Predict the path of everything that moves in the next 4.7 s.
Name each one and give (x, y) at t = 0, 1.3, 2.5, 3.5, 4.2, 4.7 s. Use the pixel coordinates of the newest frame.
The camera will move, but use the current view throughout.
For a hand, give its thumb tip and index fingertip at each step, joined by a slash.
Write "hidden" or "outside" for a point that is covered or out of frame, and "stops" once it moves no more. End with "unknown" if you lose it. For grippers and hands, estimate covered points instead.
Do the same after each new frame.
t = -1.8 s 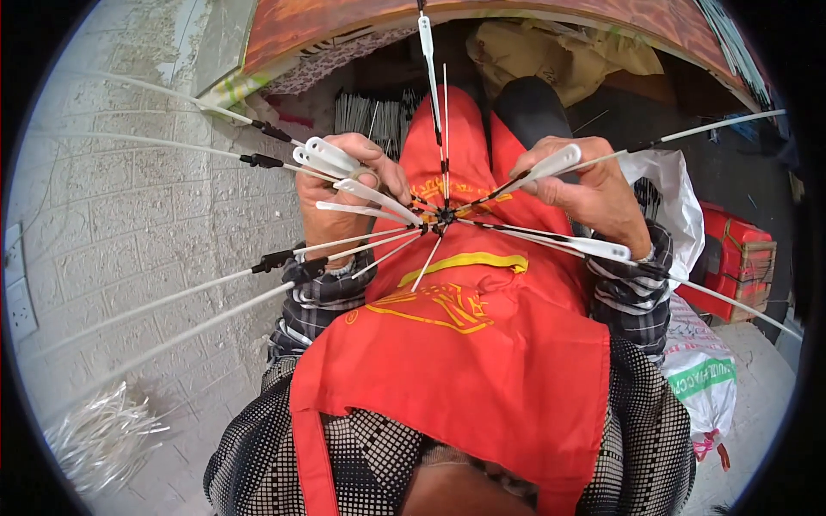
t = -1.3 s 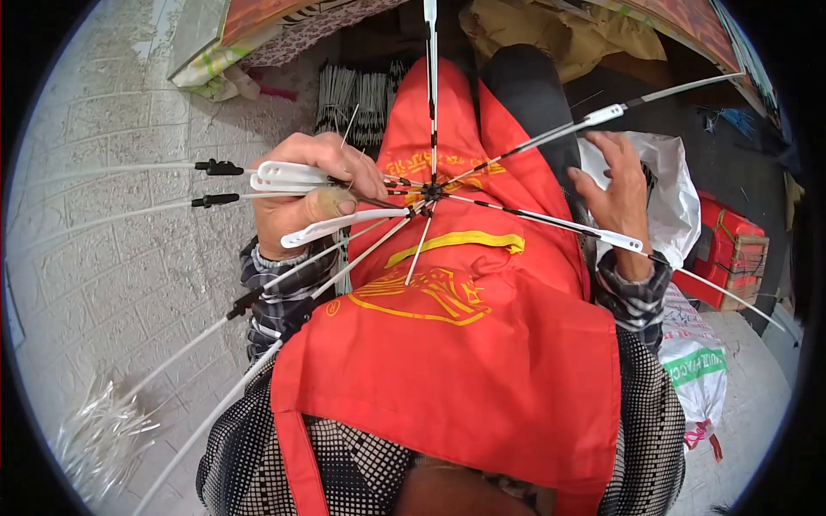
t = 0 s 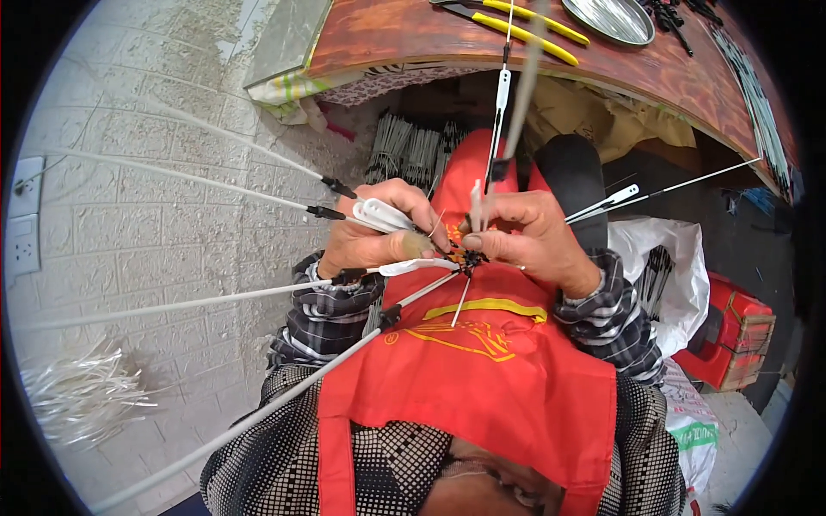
left hand: (428, 255)/(427, 228) (427, 233)/(431, 206) (434, 211)/(432, 214) (433, 199)/(428, 201) (429, 195)/(425, 195) (433, 189)/(429, 189)
right hand: (470, 246)/(473, 243) (466, 243)/(470, 238) (494, 213)/(480, 206) (468, 207)/(475, 197) (475, 205)/(474, 192) (471, 210)/(469, 198)

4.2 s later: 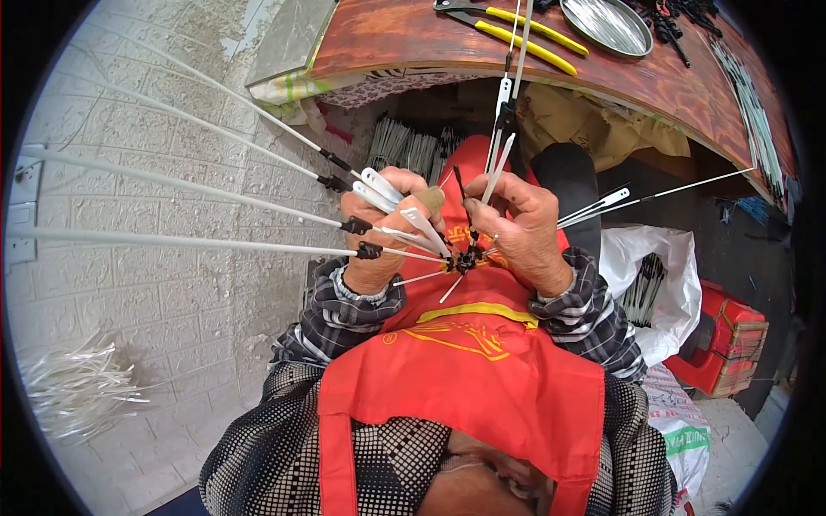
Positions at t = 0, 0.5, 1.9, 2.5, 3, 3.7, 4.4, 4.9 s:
left hand: (427, 197)/(423, 197) (431, 191)/(427, 191) (418, 208)/(418, 199) (418, 206)/(423, 210) (409, 202)/(409, 210) (414, 213)/(412, 199) (413, 210)/(406, 194) (427, 213)/(419, 193)
right hand: (471, 208)/(470, 195) (468, 213)/(465, 201) (552, 225)/(546, 204) (483, 216)/(486, 203) (468, 212)/(468, 201) (468, 207)/(469, 205) stops

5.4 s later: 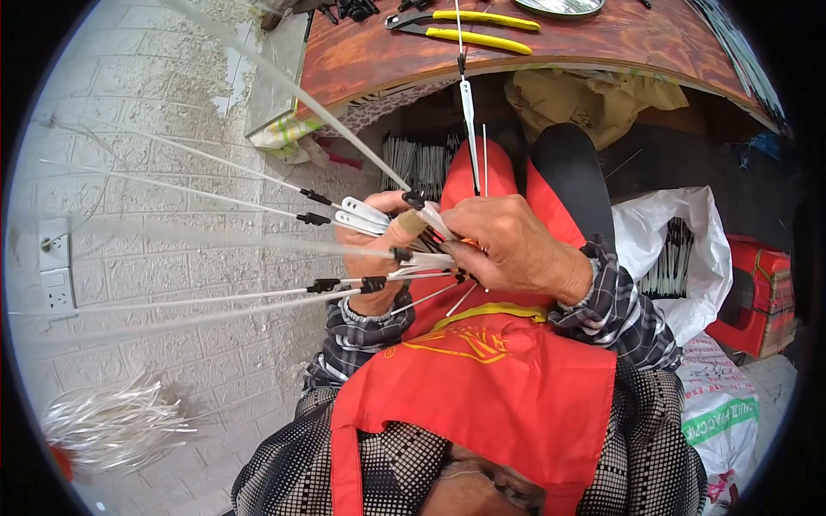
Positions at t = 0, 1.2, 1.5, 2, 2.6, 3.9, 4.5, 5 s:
left hand: (411, 217)/(405, 205) (393, 241)/(385, 231) (404, 271)/(395, 246) (403, 266)/(399, 247) (423, 267)/(422, 242) (405, 247)/(404, 217) (411, 235)/(408, 217) (408, 229)/(413, 214)
right hand: (456, 241)/(447, 230) (458, 214)/(448, 202) (451, 242)/(453, 239) (449, 250)/(452, 242) (467, 249)/(458, 242) (464, 241)/(458, 223) (465, 234)/(459, 222) (469, 224)/(458, 216)

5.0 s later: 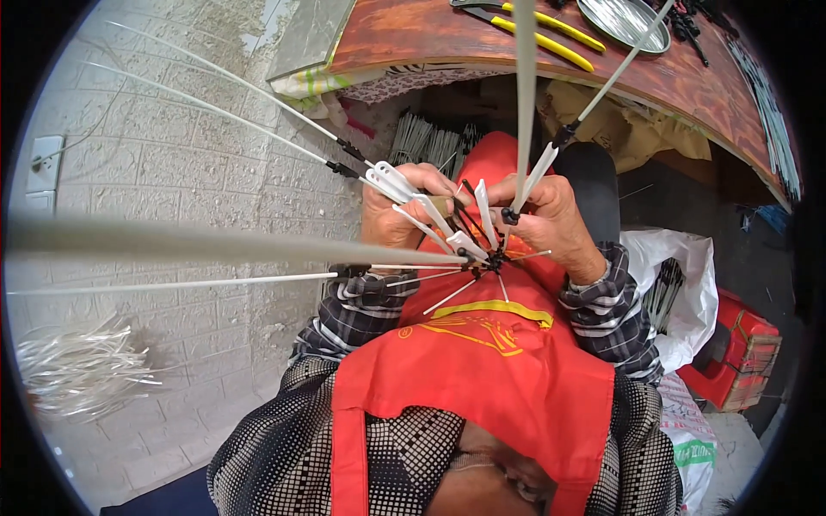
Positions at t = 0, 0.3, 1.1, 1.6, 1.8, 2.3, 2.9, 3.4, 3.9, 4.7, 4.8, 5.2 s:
white umbrella rib frame with black hub: (488, 262) (486, 263) (493, 262) (492, 262) (493, 262) (494, 262) (494, 260) (485, 263) (465, 261) (475, 262) stops
left hand: (439, 207)/(444, 194) (446, 207)/(446, 195) (444, 207)/(448, 193) (446, 203)/(449, 188) (444, 199)/(446, 184) (443, 193)/(446, 182) (441, 191)/(444, 181) (447, 185)/(449, 170) (447, 199)/(449, 187) (450, 193)/(454, 177) (449, 192)/(454, 181) (434, 192)/(440, 185)
right hand: (493, 217)/(483, 206) (496, 214)/(484, 203) (489, 210)/(483, 205) (492, 207)/(486, 203) (495, 208)/(488, 201) (494, 208)/(488, 200) (494, 208)/(487, 200) (494, 199)/(485, 190) (482, 209)/(475, 201) (489, 222)/(476, 210) (489, 226)/(476, 212) (542, 128)/(530, 106)

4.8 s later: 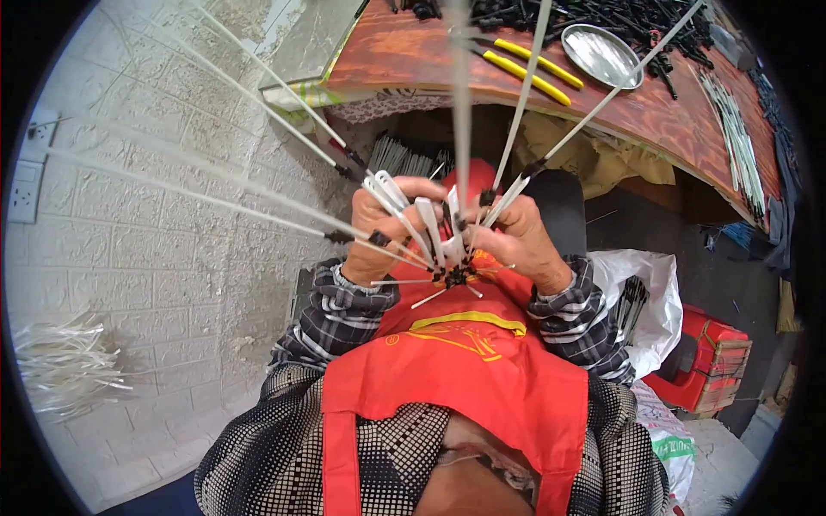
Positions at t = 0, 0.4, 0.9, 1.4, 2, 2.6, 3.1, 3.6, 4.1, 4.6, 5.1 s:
yellow-handled pliers: (515, 58) (515, 58) (506, 63) (521, 185) (502, 197) (492, 185) (492, 187) (499, 184) (502, 185) (513, 205) (533, 177)
left hand: (433, 210)/(437, 200) (419, 209)/(424, 204) (414, 210)/(419, 200) (389, 204)/(402, 193) (398, 232)/(401, 167) (412, 248)/(401, 164) (422, 264)/(415, 164) (426, 263)/(415, 162) (430, 274)/(425, 161) (421, 261)/(407, 167) (433, 229)/(423, 186)
right hand: (467, 242)/(456, 230) (520, 155)/(510, 135) (502, 63)/(516, 49) (515, 207)/(498, 184) (498, 200)/(477, 167) (479, 193)/(453, 168) (478, 197)/(454, 174) (483, 193)/(469, 172) (485, 198)/(487, 186) (499, 205)/(504, 197) (517, 171)/(520, 165)

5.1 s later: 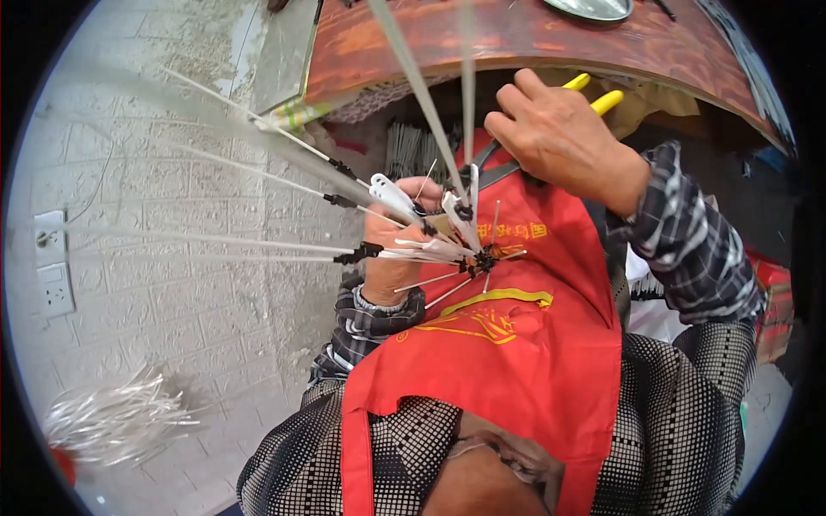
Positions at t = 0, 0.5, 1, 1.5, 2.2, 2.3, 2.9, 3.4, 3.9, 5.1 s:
white umbrella rib frame with black hub: (481, 261) (468, 278) (474, 278) (470, 280) (462, 277) (459, 273) (450, 272) (462, 269) (472, 274) (473, 274)
yellow-handled pliers: (532, 139) (543, 149) (542, 159) (540, 153) (560, 141) (554, 124) outside (472, 12) stops
left hand: (436, 220)/(420, 176) (458, 236)/(457, 212) (471, 253)/(476, 233) (470, 256)/(477, 233) (445, 227)/(454, 218) (427, 226)/(438, 216) (417, 221)/(427, 213) (422, 193)/(427, 185) (449, 234)/(453, 216) (421, 221)/(422, 210)
right hand: (517, 134)/(518, 127) (525, 152)/(527, 145) (527, 157)/(525, 145) (530, 153)/(525, 138) (547, 150)/(542, 138) (554, 137)/(548, 124) (447, 19)/outside (466, 234)/(443, 186) (470, 225)/(459, 211) (449, 236)/(451, 226)

